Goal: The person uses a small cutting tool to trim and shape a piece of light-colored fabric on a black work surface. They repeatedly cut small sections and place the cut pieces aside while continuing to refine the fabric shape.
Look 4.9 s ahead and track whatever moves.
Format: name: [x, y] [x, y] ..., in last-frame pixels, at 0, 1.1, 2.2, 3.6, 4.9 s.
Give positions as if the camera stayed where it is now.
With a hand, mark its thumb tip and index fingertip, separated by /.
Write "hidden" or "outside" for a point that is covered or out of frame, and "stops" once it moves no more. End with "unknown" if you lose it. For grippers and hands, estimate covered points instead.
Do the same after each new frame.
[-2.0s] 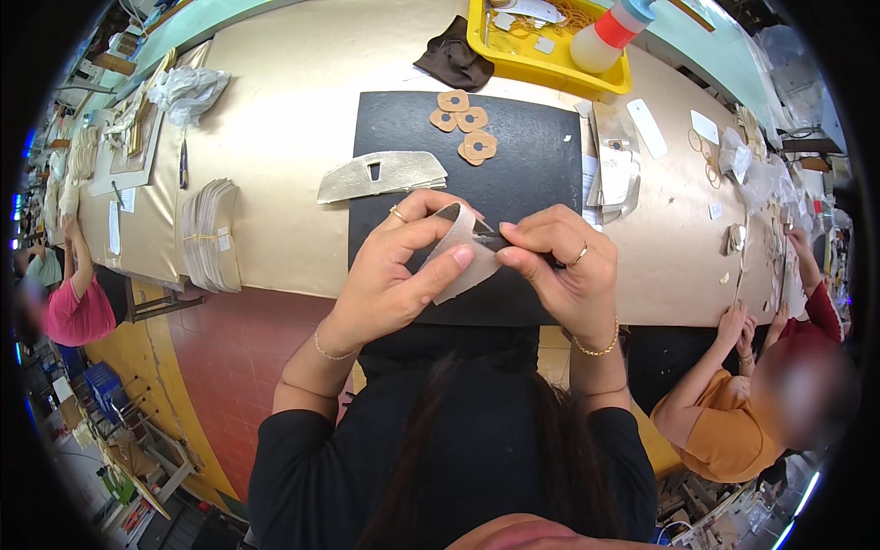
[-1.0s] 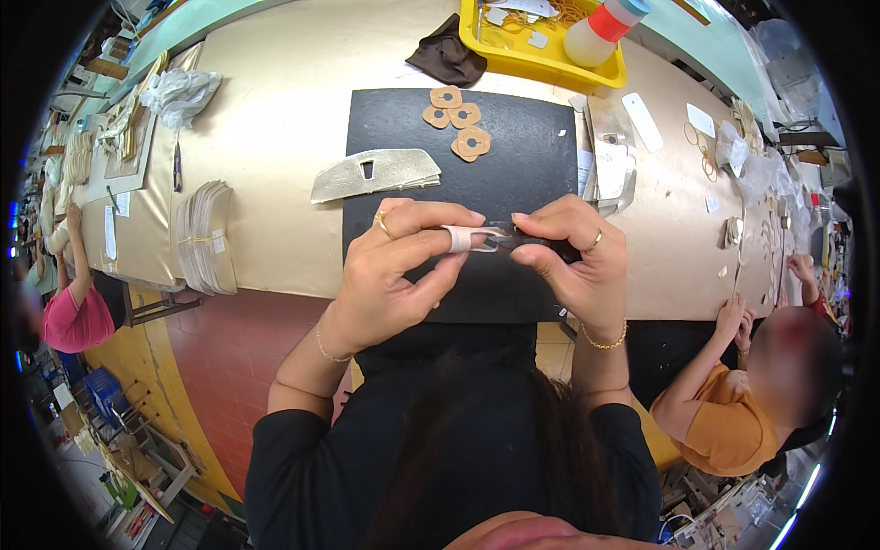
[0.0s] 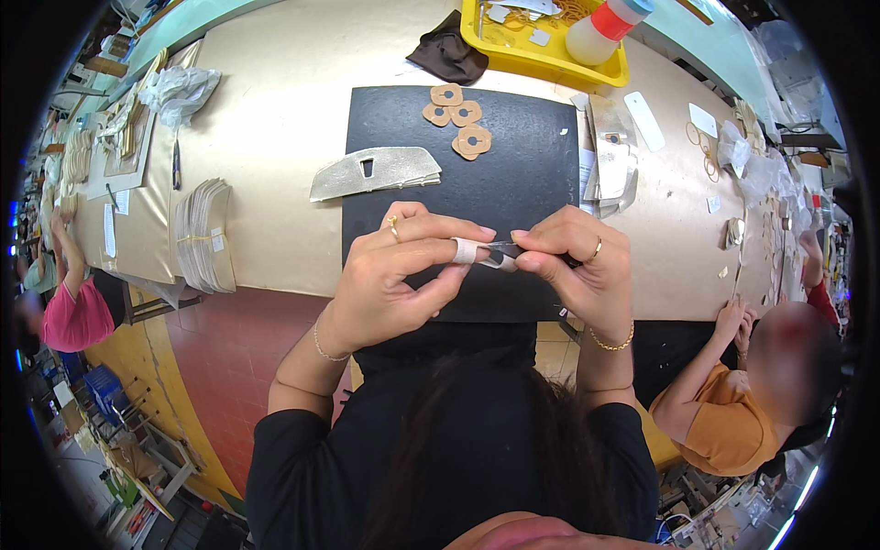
purple-handled thread snips: [514, 252] [531, 227] [493, 142] [515, 209] [546, 230]
curved metallic fabric piece with cutout: [476, 253] [471, 216] [465, 255] [478, 324] [481, 246]
tan patch with keyhole: [472, 140] [472, 140] [471, 143] [484, 216] [481, 215]
left hand: [458, 266]/[476, 257] [456, 241]/[468, 222] [448, 275]/[457, 243] [467, 325]/[492, 313] [462, 240]/[466, 218]
right hand: [509, 266]/[518, 241] [509, 241]/[531, 208] [477, 152]/[476, 124] [497, 206]/[509, 197] [509, 247]/[519, 231]

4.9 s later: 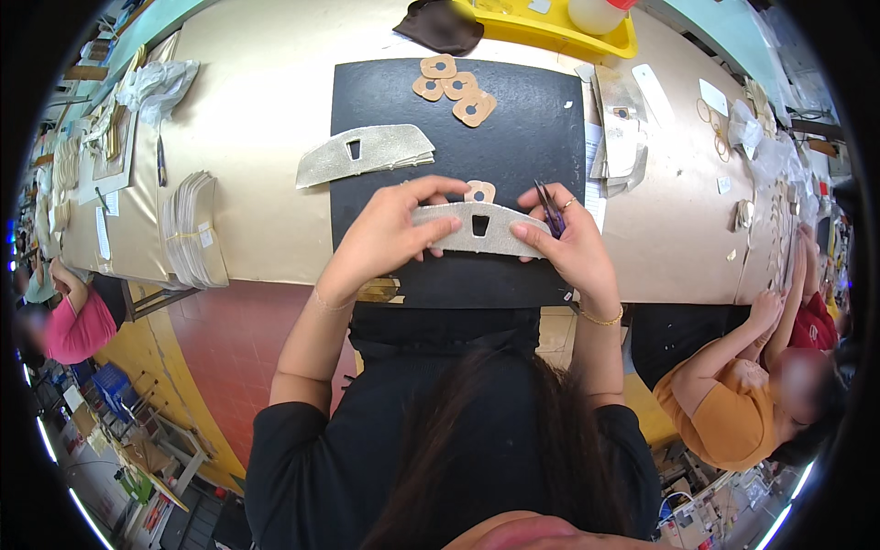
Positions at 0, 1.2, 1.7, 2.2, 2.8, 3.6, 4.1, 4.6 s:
purple-handled thread snips: [550, 210] [542, 197] [540, 196] [536, 194] [534, 193] [599, 201] [643, 195] hidden
curved metallic fabric piece with cutout: [480, 228] [480, 197] [479, 197] [479, 197] [486, 199] [524, 177] [626, 128] [631, 133]
tan patch with keyhole: [478, 194] [478, 194] [478, 194] [478, 194] [478, 194] [529, 175] [630, 130] [635, 133]
left hand: [459, 224]/[464, 198] [454, 193]/[450, 175] [454, 193]/[449, 175] [454, 192]/[449, 172] [444, 220]/[475, 206] [399, 185]/[404, 161] [357, 168]/[352, 156] [317, 155]/[329, 151]
right hand: [510, 229]/[521, 211] [512, 204]/[520, 194] [511, 203]/[519, 193] [509, 202]/[518, 194] [512, 201]/[519, 190] [569, 192]/[580, 184] [620, 173]/[632, 163] [537, 182]/[545, 161]

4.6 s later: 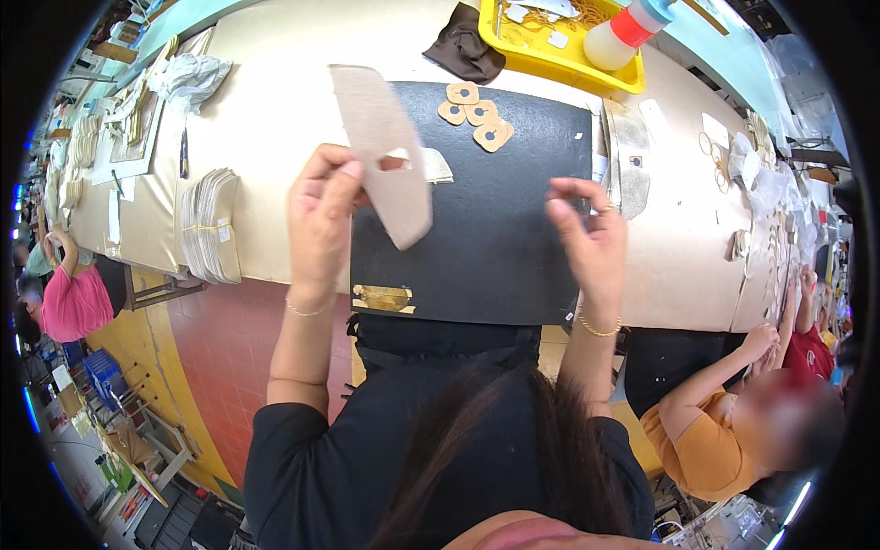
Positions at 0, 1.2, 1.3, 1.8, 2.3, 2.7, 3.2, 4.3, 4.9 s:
purple-handled thread snips: hidden [521, 208] [523, 208] [525, 207] [524, 208] [522, 209] [529, 221] [536, 267] [527, 257]
curved metallic fabric piece with cutout: [386, 159] [472, 195] [475, 198] [480, 197] [480, 198] [477, 201] [480, 221] [489, 278] [483, 262]
left hand: [349, 164]/[359, 161] [474, 237]/[466, 179] [476, 243]/[469, 183] [480, 247]/[477, 183] [484, 251]/[483, 189] [478, 257]/[479, 191] [470, 268]/[484, 203] [464, 301]/[504, 229] [464, 286]/[504, 219]
right hand: [547, 206]/[555, 187] [507, 229]/[530, 177] [510, 228]/[531, 178] [519, 226]/[527, 184] [520, 226]/[524, 185] [520, 230]/[522, 187] [528, 247]/[524, 199] [536, 288]/[517, 244] [532, 278]/[512, 235]

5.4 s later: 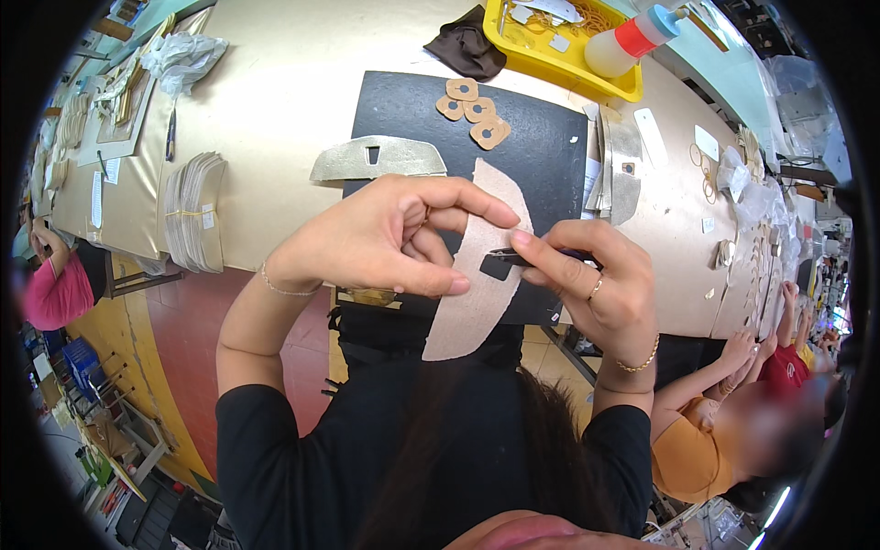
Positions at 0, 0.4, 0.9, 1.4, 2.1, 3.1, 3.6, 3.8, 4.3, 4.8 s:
purple-handled thread snips: [525, 257] [535, 263] [528, 271] [527, 261] [507, 133] [552, 186] [505, 215] [500, 219] [550, 251] [546, 237]
curved metallic fabric piece with cutout: [487, 263] [494, 245] [494, 242] [497, 239] [380, 206] [409, 198] [412, 198] [416, 204] [474, 260] [482, 236]
tan patch with keyhole: [490, 131] [490, 131] [490, 131] [490, 131] [485, 134] [522, 186] [484, 227] stops
left hand: [461, 287]/[504, 224] [469, 267]/[503, 205] [468, 269]/[498, 205] [471, 266]/[498, 201] [357, 172]/[423, 181] [411, 220]/[426, 188] [411, 209]/[414, 180] [416, 216]/[413, 189] [468, 263]/[475, 244] [464, 235]/[461, 214]
right hand: [531, 274]/[512, 239] [535, 285]/[533, 238] [519, 295]/[528, 250] [524, 273]/[531, 246] [488, 140]/[501, 120] [528, 184]/[515, 179] [488, 216]/[503, 205] [486, 218]/[503, 207] [510, 261]/[522, 253] [513, 239]/[523, 232]

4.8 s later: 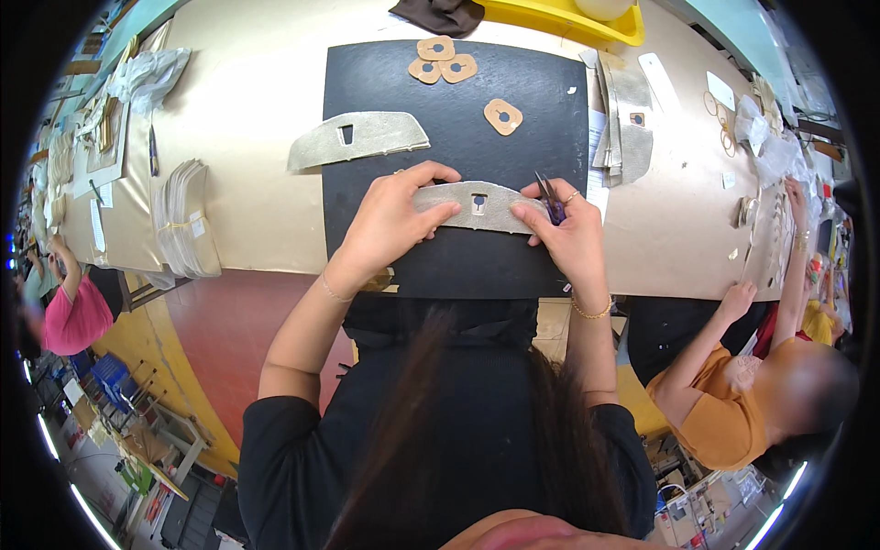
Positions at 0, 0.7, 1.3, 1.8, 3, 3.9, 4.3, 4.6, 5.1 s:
purple-handled thread snips: [551, 201] [549, 200] [547, 196] [545, 194] [576, 210] [625, 168] [520, 175] [494, 181] [511, 179]
curved metallic fabric piece with cutout: [634, 120] [634, 120] [634, 120] [634, 120] [490, 200] [638, 118] stops
curved metallic fabric piece with cutout: [478, 206] [479, 204] [479, 204] [478, 204] [488, 202] [638, 118] stops
curved metallic fabric piece with cutout: [352, 136] [352, 136] [352, 136] [352, 136] [352, 136] [279, 111] [411, 128] [412, 145] [422, 151]
tan patch with keyhole: [478, 205] [478, 205] [478, 205] [478, 205] [493, 201] [642, 117] stops
left hand: [457, 207]/[453, 184] [456, 206]/[452, 182] [456, 208]/[452, 176] [457, 205]/[453, 174] [390, 174]/[384, 151] [259, 121]/[266, 112] [367, 136]/[377, 117] [384, 144]/[391, 98] [409, 147]/[418, 112]
right hand: [514, 206]/[525, 197] [514, 205]/[527, 200] [514, 203]/[524, 196] [514, 201]/[524, 195] [542, 201]/[553, 200] [616, 156]/[615, 140] [492, 187]/[512, 141] [474, 189]/[486, 141] [495, 188]/[508, 143]

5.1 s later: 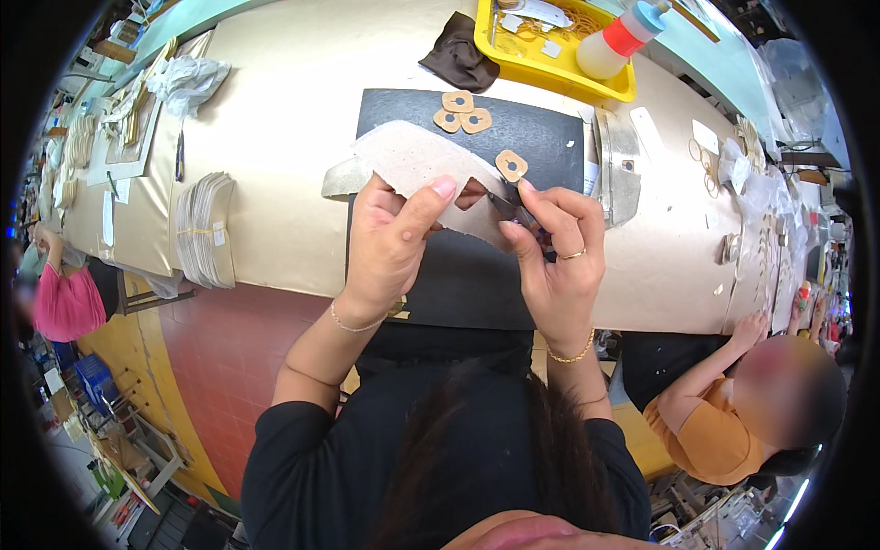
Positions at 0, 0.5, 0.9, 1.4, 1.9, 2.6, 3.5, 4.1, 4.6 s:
purple-handled thread snips: [521, 216] [527, 213] [521, 208] [523, 211] [521, 208] [527, 226] [521, 238] [529, 242] [527, 248]
curved metallic fabric piece with cutout: [454, 187] [465, 195] [466, 193] [472, 197] [474, 200] [477, 223] [484, 242] [493, 247] [496, 252]
left hand: [445, 182]/[451, 155] [456, 192]/[469, 167] [459, 194]/[464, 163] [469, 196]/[471, 168] [473, 199]/[475, 169] [473, 199]/[455, 131] [480, 267]/[492, 194] [485, 269]/[503, 202] [487, 277]/[508, 210]
right hand: [506, 224]/[520, 185] [509, 228]/[524, 190] [517, 221]/[519, 187] [521, 223]/[527, 190] [525, 222]/[524, 193] [524, 246]/[522, 207] [525, 255]/[515, 226] [534, 257]/[523, 230] [537, 260]/[524, 236]

